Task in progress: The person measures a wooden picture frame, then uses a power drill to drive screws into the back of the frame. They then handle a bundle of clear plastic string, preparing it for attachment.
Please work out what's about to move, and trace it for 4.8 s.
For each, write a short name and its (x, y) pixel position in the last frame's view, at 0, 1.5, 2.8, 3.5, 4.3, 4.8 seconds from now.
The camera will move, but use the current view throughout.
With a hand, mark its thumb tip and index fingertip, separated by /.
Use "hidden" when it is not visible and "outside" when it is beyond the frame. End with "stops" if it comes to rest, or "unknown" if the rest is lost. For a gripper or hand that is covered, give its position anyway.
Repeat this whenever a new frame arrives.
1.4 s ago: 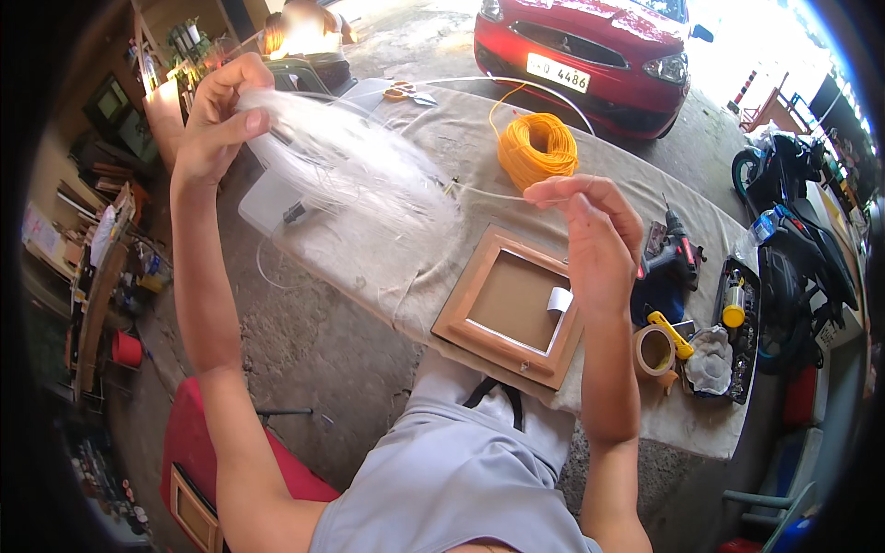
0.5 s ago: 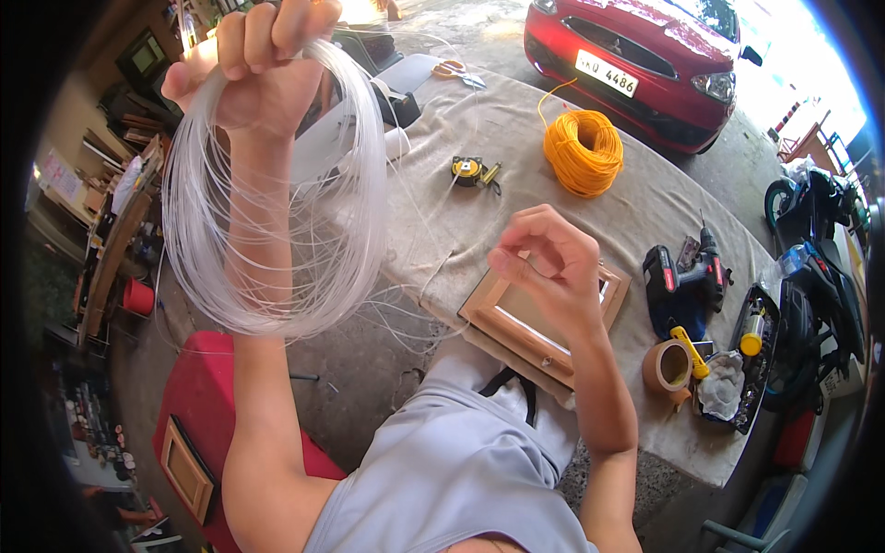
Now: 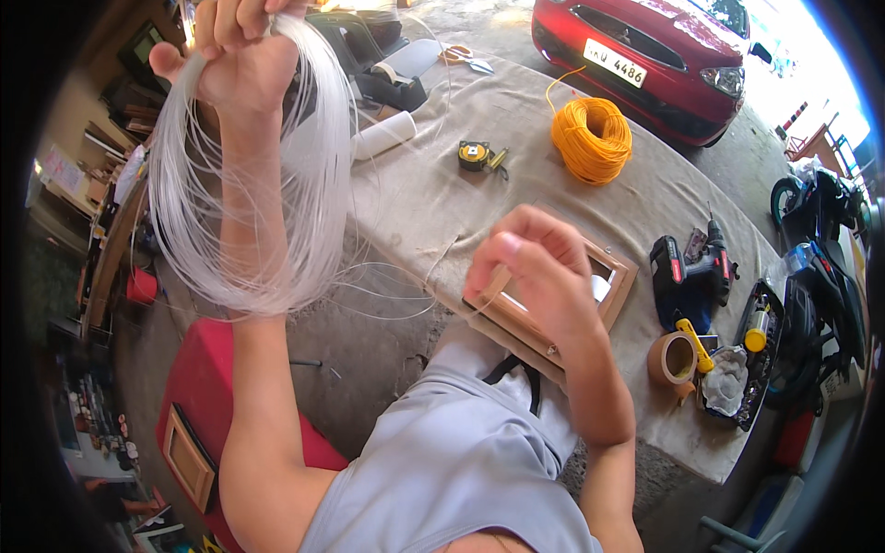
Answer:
coil of clear plastic string: (252, 166) (229, 108) (327, 206) (442, 221) (481, 238) (485, 236)
left hand: (143, 74)/(198, 59) (181, 68)/(212, 81) (232, 153)/(273, 128) (387, 130)/(422, 111) (430, 165)/(455, 152) (424, 198)/(468, 133)
right hand: (499, 240)/(484, 255) (451, 251)/(433, 259) (458, 179)/(503, 133) (518, 165)/(511, 147) (560, 169)/(553, 155) (565, 168)/(562, 154)

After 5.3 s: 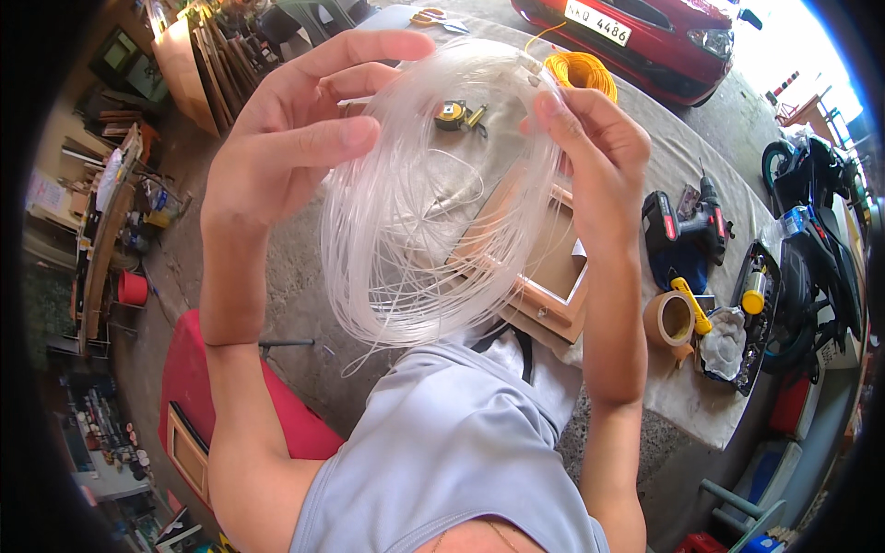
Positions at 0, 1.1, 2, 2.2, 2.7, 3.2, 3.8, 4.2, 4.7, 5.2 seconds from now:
coil of clear plastic string: (437, 194) (359, 123) (312, 77) (300, 67) (281, 64) (265, 51) (278, 48) (447, 34) (534, 34) (569, 39)
left hand: (371, 130)/(422, 44) outside outside outside outside (143, 14)/outside outside outside (393, 14)/outside (458, 207)/(534, 108)
right hand: (537, 104)/(532, 99) (559, 125)/(554, 94) (553, 132)/(549, 110) (565, 135)/(559, 115) (602, 143)/(598, 123) (612, 148)/(610, 129) (514, 155)/(535, 102) outside (623, 3)/outside (681, 41)/(634, 32)

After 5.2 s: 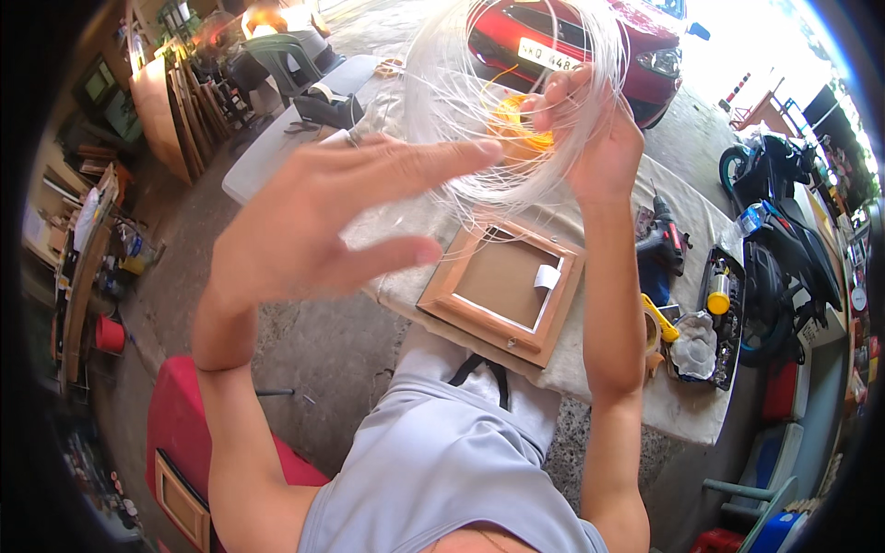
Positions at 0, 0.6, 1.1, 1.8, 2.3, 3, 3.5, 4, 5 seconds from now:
coil of clear plastic string: (512, 94) (550, 109) (590, 114) (623, 131) (636, 139) (648, 142) (679, 150) (668, 147) (644, 153)
left hand: (424, 251)/(479, 166) (523, 332)/(585, 293) (531, 342)/(574, 303) (536, 343)/(579, 292) (515, 309)/(550, 257) (494, 258)/(521, 198) (520, 278)/(545, 224) (568, 283)/(570, 212) (580, 31)/(600, 41)
right hand: (610, 81)/(568, 80) (646, 91)/(621, 92) (694, 126)/(668, 115) (722, 154)/(701, 145) (730, 172)/(712, 147) (737, 169)/(719, 133) (784, 155)/(761, 132) (784, 138)/(773, 144) (714, 60)/(692, 49)

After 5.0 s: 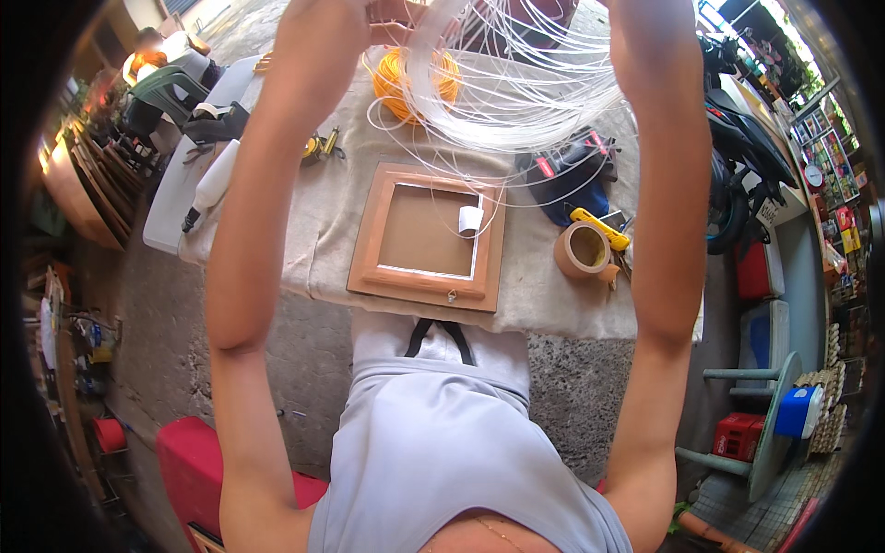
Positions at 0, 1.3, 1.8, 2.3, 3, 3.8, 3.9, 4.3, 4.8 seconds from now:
coil of clear plastic string: (519, 55) (549, 16) outside outside (376, 7) (444, 38) (434, 27) (427, 32) (418, 57)
right hand: outside outside outside outside outside outside outside (545, 10)/outside (553, 82)/outside

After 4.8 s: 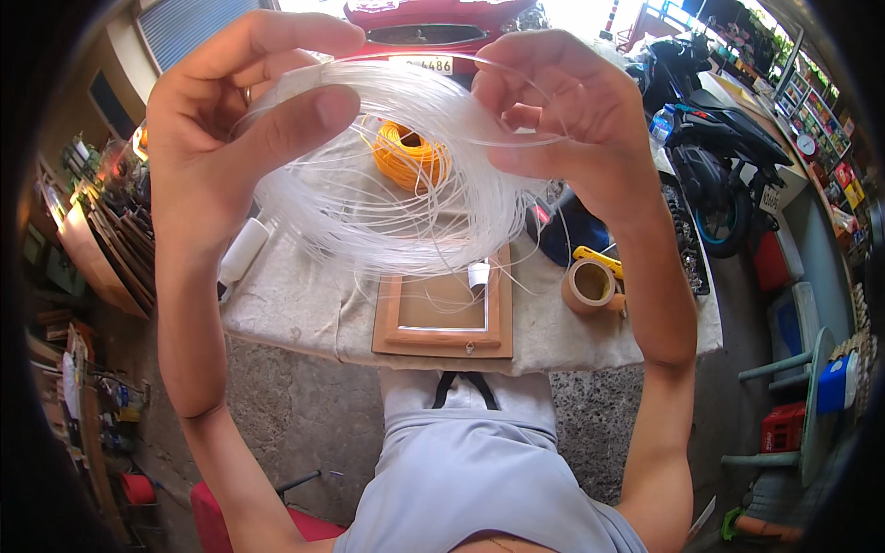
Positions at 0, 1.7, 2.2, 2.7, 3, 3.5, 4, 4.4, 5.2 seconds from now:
coil of clear plastic string: (390, 166) hidden hidden (238, 82) (283, 96) (356, 67) (365, 68) (368, 63) (273, 122)
right hand: (500, 159)/(473, 52) (485, 143)/(464, 129) (545, 100)/(529, 104) (556, 109)/(541, 110) (525, 130)/(534, 120) (347, 170)/(339, 164) (354, 134)/(335, 136) (355, 134)/(335, 134) (483, 212)/(467, 221)

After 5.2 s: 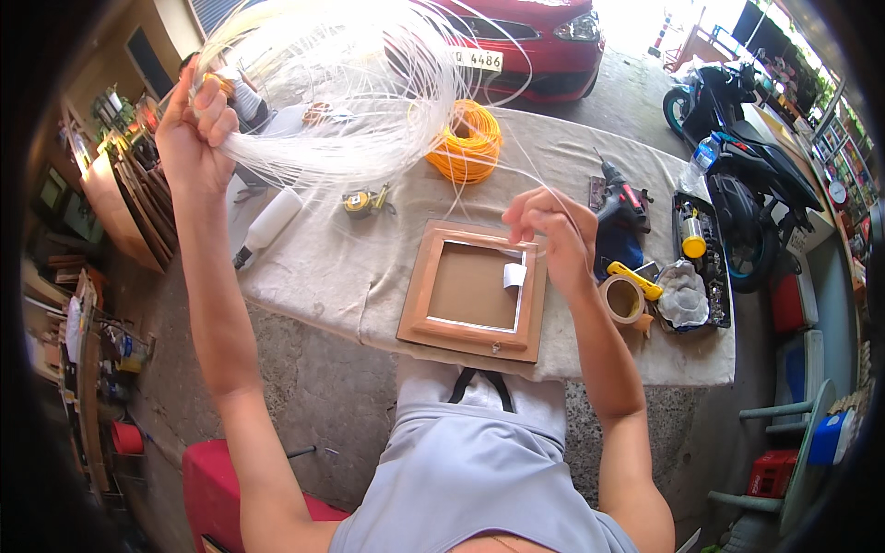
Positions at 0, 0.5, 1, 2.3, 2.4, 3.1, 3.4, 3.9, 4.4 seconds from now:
coil of clear plastic string: (339, 90) (339, 131) (346, 143) (350, 161) (351, 160) (418, 145) (430, 158) (471, 180) (475, 199)
left hand: (182, 82)/(198, 61) (224, 88)/(241, 64) (249, 74)/(265, 60) (268, 82)/(274, 76) (274, 78)/(279, 72) (393, 56)/(393, 54) (425, 70)/(423, 60) (445, 91)/(450, 88) (476, 115)/(479, 111)
right hand: (541, 216)/(523, 222) (658, 220)/(651, 225) (693, 223)/(691, 227) (695, 253)/(692, 252) (680, 255)/(675, 248) (448, 252)/(436, 218) (438, 187)/(428, 179) (457, 251)/(459, 253) (477, 252)/(467, 242)

